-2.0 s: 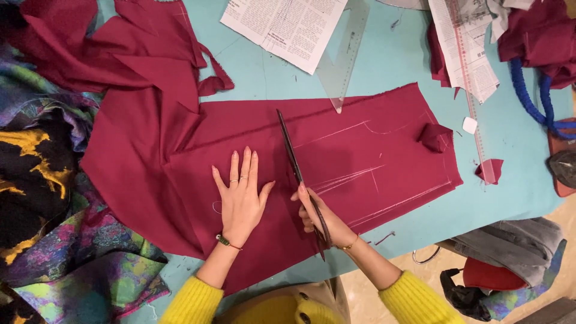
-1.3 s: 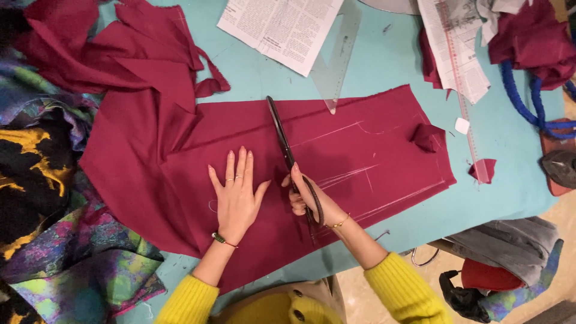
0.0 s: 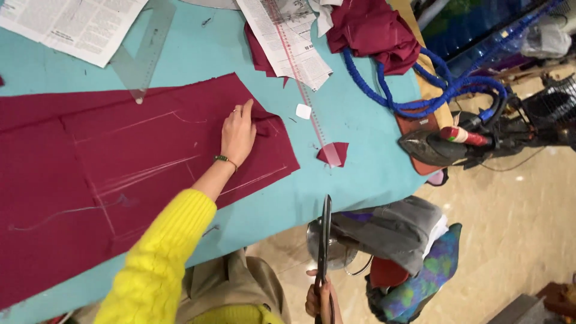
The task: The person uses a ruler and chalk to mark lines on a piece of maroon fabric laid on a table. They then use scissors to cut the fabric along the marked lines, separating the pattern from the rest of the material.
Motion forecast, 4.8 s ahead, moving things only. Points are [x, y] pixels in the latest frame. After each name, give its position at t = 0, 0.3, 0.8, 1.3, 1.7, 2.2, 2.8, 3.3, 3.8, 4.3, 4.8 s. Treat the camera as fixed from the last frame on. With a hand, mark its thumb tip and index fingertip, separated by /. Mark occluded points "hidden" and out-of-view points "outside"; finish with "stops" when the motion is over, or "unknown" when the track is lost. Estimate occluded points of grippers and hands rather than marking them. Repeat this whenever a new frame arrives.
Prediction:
large black tailor scissors: [322, 268] [339, 245] [328, 197] [316, 127] [315, 97] [293, 81] [277, 79] [274, 81] [266, 85] [263, 92] [257, 94]
curled maroon fabric strip: [264, 124] [288, 136] [328, 155] stops
left hand: [250, 124]/[251, 101] [311, 125]/[315, 120] [289, 155]/[289, 147] [279, 140]/[259, 117] [284, 136]/[260, 115] [285, 133]/[264, 113] stops
right hand: [326, 277]/[307, 272] [342, 268]/[325, 256] [331, 206]/[319, 199] [327, 129]/[330, 148] [326, 91]/[330, 112] [303, 75]/[291, 85] [290, 77]/[275, 81] [287, 82]/[276, 83] [271, 86]/[266, 92] [271, 94]/[278, 99] [264, 98]/[277, 99]

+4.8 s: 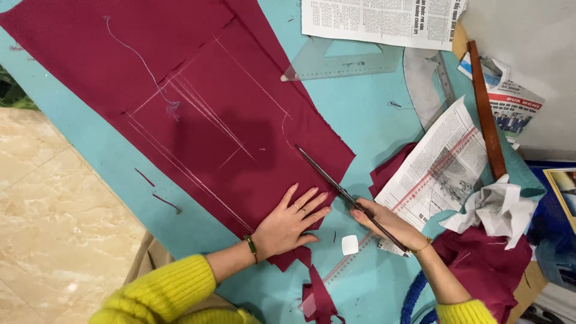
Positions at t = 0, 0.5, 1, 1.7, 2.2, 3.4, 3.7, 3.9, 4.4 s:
large black tailor scissors: [347, 196] [337, 196] [323, 195] [297, 190] [281, 187] [256, 178] [256, 173] [256, 180] [260, 191]
left hand: [320, 240]/[332, 208] [317, 242]/[329, 211] [312, 244]/[323, 213] [283, 255]/[306, 228] [278, 253]/[301, 225] [283, 253]/[310, 228] stops
right hand: [347, 208]/[352, 219] [333, 208]/[343, 224] [321, 207]/[327, 223] [293, 204]/[298, 230] [273, 203]/[278, 230] [249, 184]/[235, 209] [244, 179]/[234, 211] [248, 187]/[223, 207] [255, 214]/[232, 212]

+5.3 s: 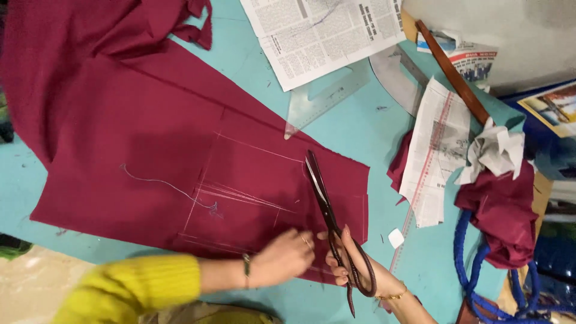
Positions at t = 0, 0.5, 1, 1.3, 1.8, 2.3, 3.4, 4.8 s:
large black tailor scissors: [329, 221] [332, 223] [338, 220] [350, 207] [354, 179] [348, 172] [335, 167] [307, 158]
clear triangular ruler: [318, 98] [336, 91] [319, 70] [312, 72] stops
left hand: [305, 258]/[305, 257] [312, 116]/[315, 105] [305, 85]/[315, 85] [311, 199]/[306, 172] [315, 226]/[310, 186] stops
right hand: [341, 225]/[315, 242] [345, 235]/[315, 239] [351, 238]/[329, 231] [366, 226]/[345, 214] [371, 196]/[350, 183] [364, 185]/[347, 170] [351, 181]/[338, 167] [320, 170]/[309, 162]

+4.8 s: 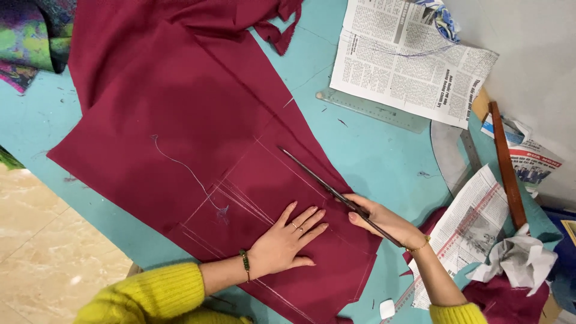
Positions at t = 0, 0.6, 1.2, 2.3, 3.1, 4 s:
large black tailor scissors: [337, 194] [329, 188] [326, 186] [320, 185] [318, 184] [351, 219]
large maroon fabric: [171, 86] [171, 86] [171, 86] [171, 86] [165, 80] [147, 72]
left hand: [315, 264]/[328, 224] [315, 263]/[327, 223] [315, 263]/[328, 223] [304, 238]/[306, 224] [230, 111]/[222, 114] [125, 43]/[108, 27]
right hand: [347, 213]/[336, 198] [338, 207]/[327, 202] [334, 204]/[323, 197] [323, 200]/[316, 202] [320, 197]/[315, 198] [356, 242]/[336, 225]

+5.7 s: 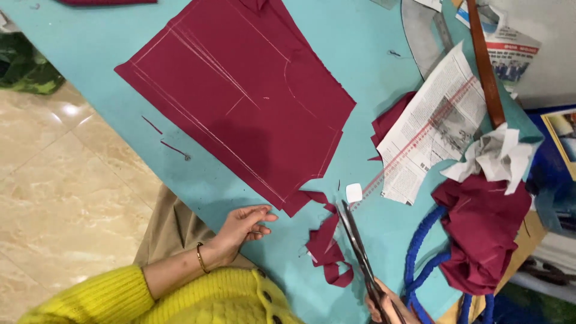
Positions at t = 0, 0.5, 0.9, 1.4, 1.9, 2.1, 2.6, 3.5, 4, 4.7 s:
large black tailor scissors: [364, 261] [322, 256] [318, 245] [317, 241] [312, 239] [312, 239] [309, 234] [295, 217] [291, 213] [282, 203]
left hand: [266, 210]/[273, 209] [275, 203]/[279, 208] [277, 203]/[279, 212] [276, 206]/[279, 213] stops
right hand: [384, 291]/[363, 270] [347, 286]/[332, 267] [346, 269]/[320, 253] [332, 264]/[319, 242] [332, 258]/[309, 246] [329, 258]/[312, 243] [324, 257]/[305, 242] [311, 240]/[294, 230] [307, 233]/[292, 231] [296, 221]/[285, 219]

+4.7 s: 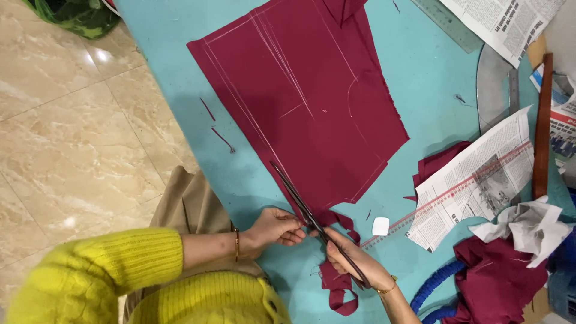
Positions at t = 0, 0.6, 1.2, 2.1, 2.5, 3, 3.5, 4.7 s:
large black tailor scissors: [311, 219] [306, 208] [300, 197] [286, 178] [279, 168] [277, 165] [277, 162] [265, 144]
left hand: [303, 222]/[304, 229] [304, 222]/[306, 229] [302, 224]/[303, 229] [303, 222]/[303, 231] [302, 223]/[304, 231] [294, 236]/[290, 244] [209, 96]/[206, 58] [206, 93]/[203, 57]
right hand: [324, 242]/[309, 234] [319, 232]/[313, 225] [308, 217]/[308, 234] [296, 196]/[295, 217] [287, 186]/[288, 207] [283, 180]/[286, 204] [284, 179]/[283, 200] [271, 160]/[273, 184]

